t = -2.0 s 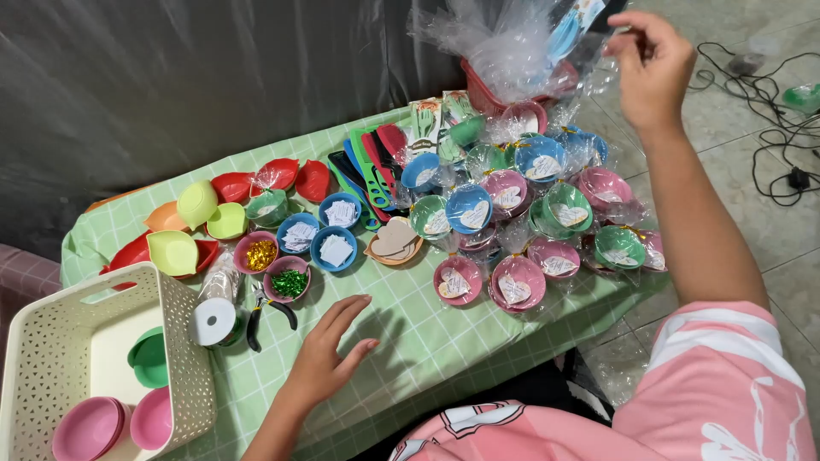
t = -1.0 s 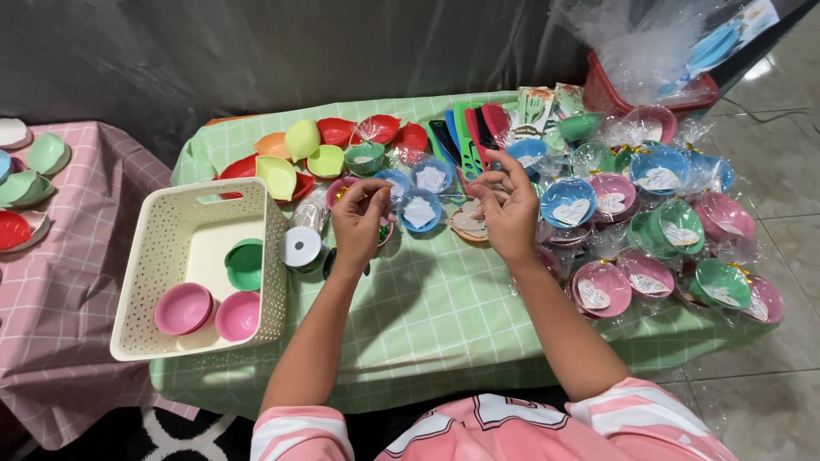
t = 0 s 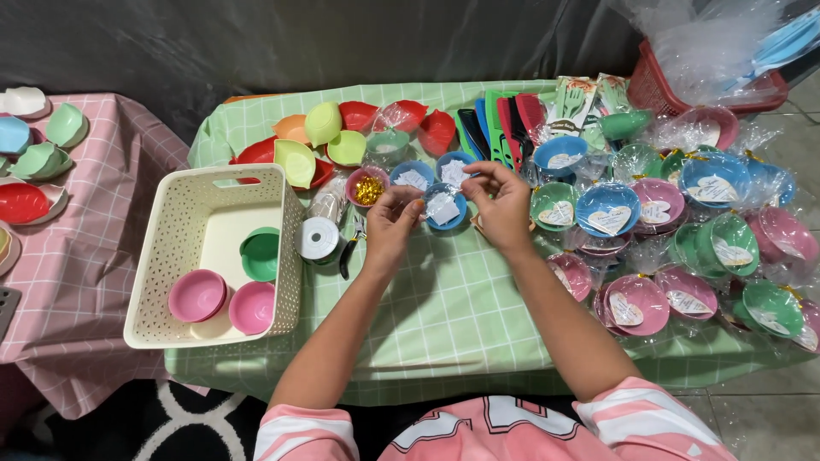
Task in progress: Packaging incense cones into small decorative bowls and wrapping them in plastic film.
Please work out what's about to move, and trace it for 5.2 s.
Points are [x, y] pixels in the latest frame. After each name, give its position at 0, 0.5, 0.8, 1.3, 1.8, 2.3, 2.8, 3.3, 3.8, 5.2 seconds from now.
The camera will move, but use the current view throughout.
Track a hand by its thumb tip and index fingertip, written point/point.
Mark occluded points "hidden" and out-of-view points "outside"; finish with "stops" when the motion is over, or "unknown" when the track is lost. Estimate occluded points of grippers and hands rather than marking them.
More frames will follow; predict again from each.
clear plastic bag: [443, 220] [459, 237] [442, 240] [448, 250] [437, 243] [451, 247] [449, 257] [447, 264] [450, 265] [469, 247]
small green bowl: [261, 255] [261, 255] [261, 255] [261, 255] [261, 255] [261, 255] [261, 255] [234, 250] [390, 194] [453, 194]
left hand: [421, 198]/[419, 191] [456, 250]/[460, 211] [427, 206]/[423, 182] [443, 227]/[441, 210] [424, 206]/[423, 227] [389, 224]/[377, 188] [261, 255]/[229, 235] [202, 257]/[221, 221] [356, 162]/[387, 137] [434, 194]/[441, 180]
right hand: [460, 179]/[465, 165] [471, 187]/[476, 163] [452, 211]/[457, 164] [454, 205]/[457, 207] [465, 210]/[468, 221] [471, 203]/[469, 210] [462, 216]/[462, 222] [453, 217]/[452, 222] [461, 212]/[459, 225] [478, 183]/[468, 165]

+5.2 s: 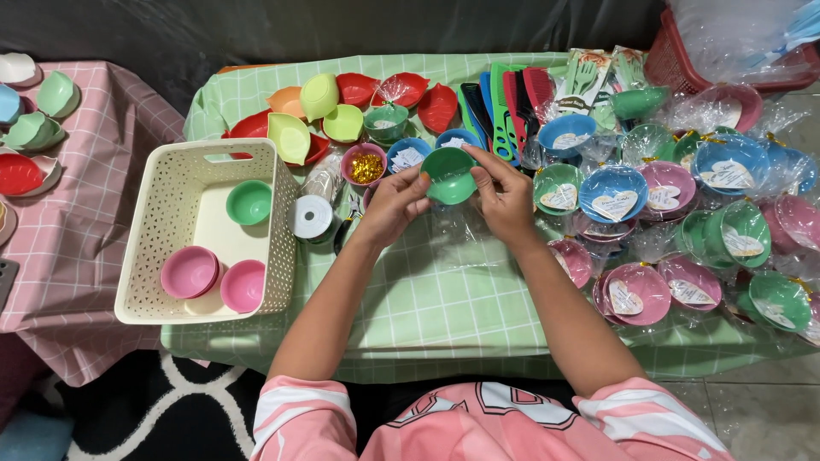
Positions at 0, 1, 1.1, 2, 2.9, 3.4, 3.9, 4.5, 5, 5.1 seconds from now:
small green bowl: [448, 175] [467, 189] [467, 190] [452, 177] [462, 187] [466, 192] [462, 192] [461, 183] [457, 193] [458, 196]
heart-shaped paper tag: hidden hidden hidden [495, 195] [513, 151] [474, 165] [466, 173] [457, 183] [452, 191] [454, 189]
left hand: [429, 175]/[438, 160] [447, 190]/[449, 159] [450, 190]/[457, 167] [429, 174]/[436, 149] [443, 181]/[451, 162] [450, 191]/[462, 175] [451, 191]/[461, 170] [442, 183]/[449, 165] [430, 176]/[440, 173] [434, 179]/[440, 175]
right hand: [474, 165]/[464, 145] [487, 161]/[469, 157] [487, 160]/[468, 157] [505, 210]/[496, 178] [530, 151]/[518, 136] [485, 159]/[492, 143] [475, 171]/[474, 171] [474, 168]/[471, 162] [467, 170]/[472, 156] [475, 164]/[474, 155]

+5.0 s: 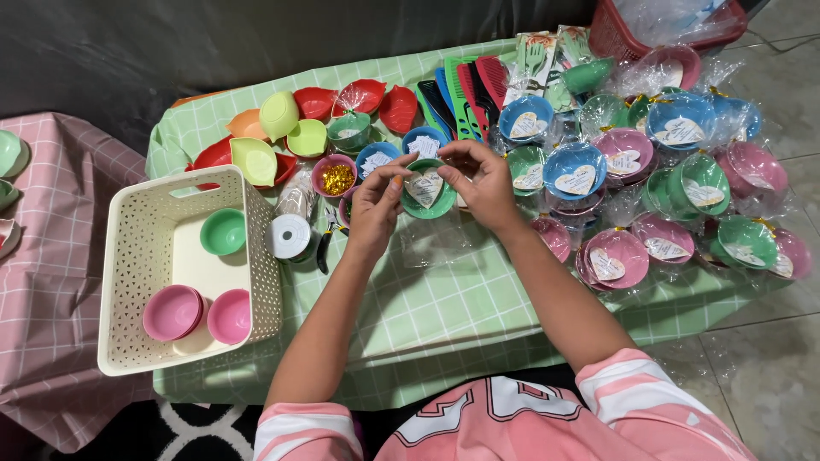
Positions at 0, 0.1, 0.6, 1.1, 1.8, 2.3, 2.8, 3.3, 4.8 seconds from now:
clear plastic bag: [433, 230] [435, 230] [436, 226] [428, 218] [427, 223] [426, 206] [413, 204] [422, 209] [422, 209]
small green bowl: [428, 190] [430, 192] [431, 200] [422, 194] [428, 223] [430, 207] [415, 210] [424, 216] [427, 223]
heart-shaped paper tag: [424, 188] [426, 187] [427, 196] [418, 189] [423, 218] [426, 201] [409, 206] [422, 212] [424, 221]
left hand: [400, 178]/[410, 173] [405, 180]/[410, 175] [404, 176]/[403, 171] [395, 171]/[397, 169] [399, 177]/[396, 177] [412, 173]/[420, 178] [388, 170]/[382, 165] [420, 184]/[414, 180] [422, 186]/[415, 179]
right hand: [435, 165]/[438, 152] [442, 159]/[439, 150] [444, 157]/[441, 157] [433, 162]/[424, 163] [432, 167]/[426, 177] [429, 168]/[432, 164] [423, 172]/[415, 173] [428, 175]/[416, 187] [430, 185]/[430, 198]

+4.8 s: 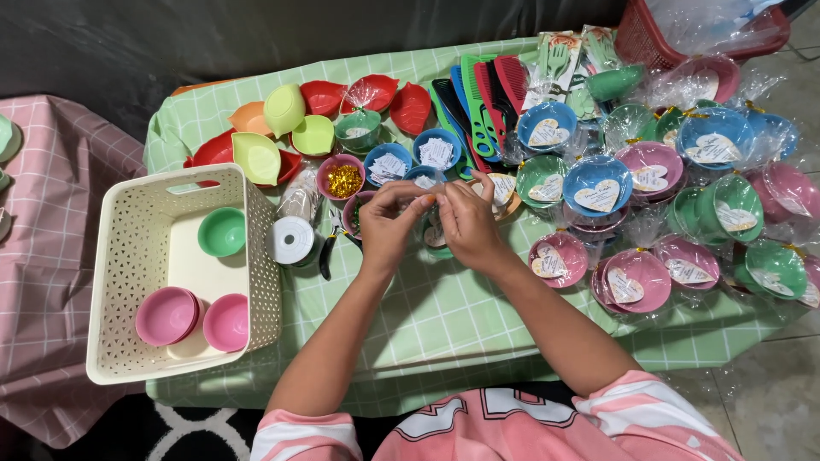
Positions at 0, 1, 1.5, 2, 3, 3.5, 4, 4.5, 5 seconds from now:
clear plastic bag: [433, 220] [429, 215] [421, 218] [426, 216] [437, 212] [391, 204] [314, 201] [297, 204] [304, 204]
small green bowl: [437, 236] [434, 246] hidden hidden [438, 231] [394, 225] [326, 212] [312, 214] [318, 215]
heart-shaped paper tag: [434, 233] hidden hidden hidden hidden hidden [324, 214] [309, 215] [315, 217]
left hand: [434, 198]/[427, 190] [422, 197]/[416, 187] [423, 198]/[417, 189] [426, 203]/[425, 200] [441, 210]/[448, 192] [386, 197]/[390, 189] [304, 188]/[298, 174] [285, 189]/[278, 174] [292, 189]/[285, 175]
right hand: [442, 195]/[441, 208] [430, 212]/[433, 216] [418, 224]/[430, 228] [427, 222]/[428, 221] [441, 201]/[419, 184] [390, 218]/[379, 159] [371, 205]/[367, 206] [366, 238]/[357, 229] [366, 214]/[366, 213]

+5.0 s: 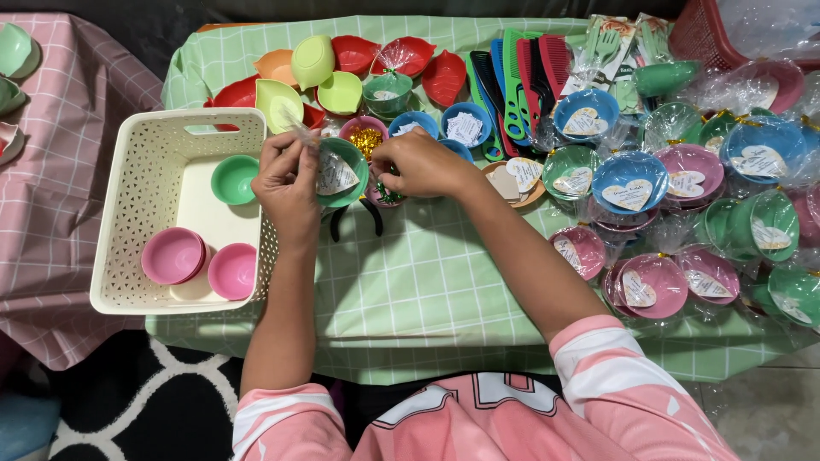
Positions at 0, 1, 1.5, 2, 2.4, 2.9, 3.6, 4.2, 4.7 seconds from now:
clear plastic bag: [325, 159] [341, 162] [343, 166] [326, 162] [319, 160] [320, 155] [325, 155] [376, 182] [375, 183]
small green bowl: [338, 173] [351, 177] [354, 180] [338, 174] [329, 170] [329, 169] [333, 169] [382, 197] [378, 198]
heart-shaped paper tag: [334, 174] [347, 178] [350, 183] [333, 176] [325, 172] [326, 173] [330, 173] [377, 195] [374, 195]
gold twist tie: hidden hidden hidden hidden hidden hidden [361, 131] [376, 149] [371, 156]
left hand: [315, 142]/[310, 125] [333, 147]/[325, 130] [341, 148]/[332, 132] [320, 142]/[311, 123] [308, 139]/[298, 122] [307, 140]/[299, 124] [311, 142]/[303, 126] [373, 168]/[372, 148] [370, 167]/[367, 149]
right hand: [384, 181]/[385, 180] [387, 160]/[382, 153] [393, 141]/[384, 129] [390, 182]/[388, 167] [382, 148]/[379, 143] [369, 134]/[364, 131] [371, 135]/[366, 132] [392, 156]/[377, 138] [385, 165]/[365, 115]

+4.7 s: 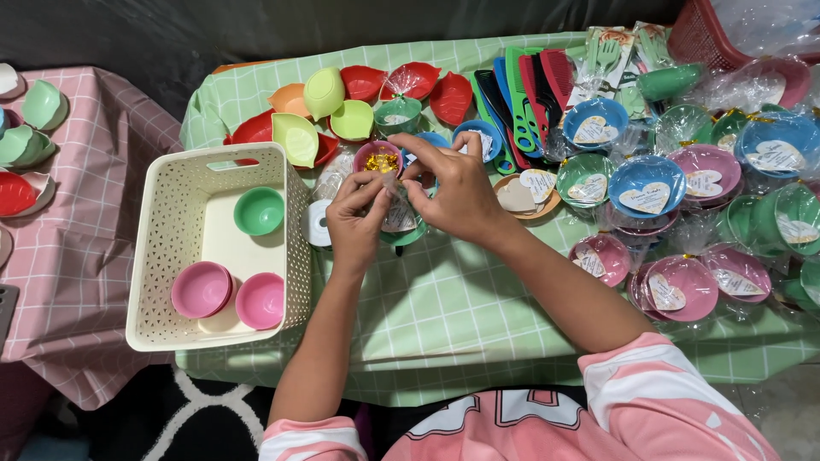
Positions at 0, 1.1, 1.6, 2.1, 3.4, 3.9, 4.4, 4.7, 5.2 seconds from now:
clear plastic bag: [398, 205] [398, 224] [396, 228] [398, 208] [407, 200] [404, 206] [402, 203] [408, 201] [403, 204]
small green bowl: [402, 219] [399, 238] [394, 240] [398, 221] [405, 212] [400, 221] stops
heart-shaped paper tag: [398, 216] [397, 235] [394, 239] [392, 220] [405, 214] [402, 222] stops
gold twist tie: [395, 179] [393, 198] [392, 207] [391, 185] stops
left hand: [392, 189]/[389, 172] [400, 206]/[391, 180] [401, 207]/[374, 192] [386, 186]/[376, 182] [399, 185]/[403, 179] [401, 189]/[391, 172] [399, 189]/[398, 182] [397, 186]/[393, 180] [391, 185]/[392, 182]
right hand: [407, 186]/[388, 141] [408, 213]/[399, 195] [401, 215]/[399, 203] [398, 190]/[401, 186] [400, 174]/[405, 167] [397, 189]/[393, 170] [398, 182]/[398, 183] [400, 178]/[400, 174] [398, 181]/[399, 182]

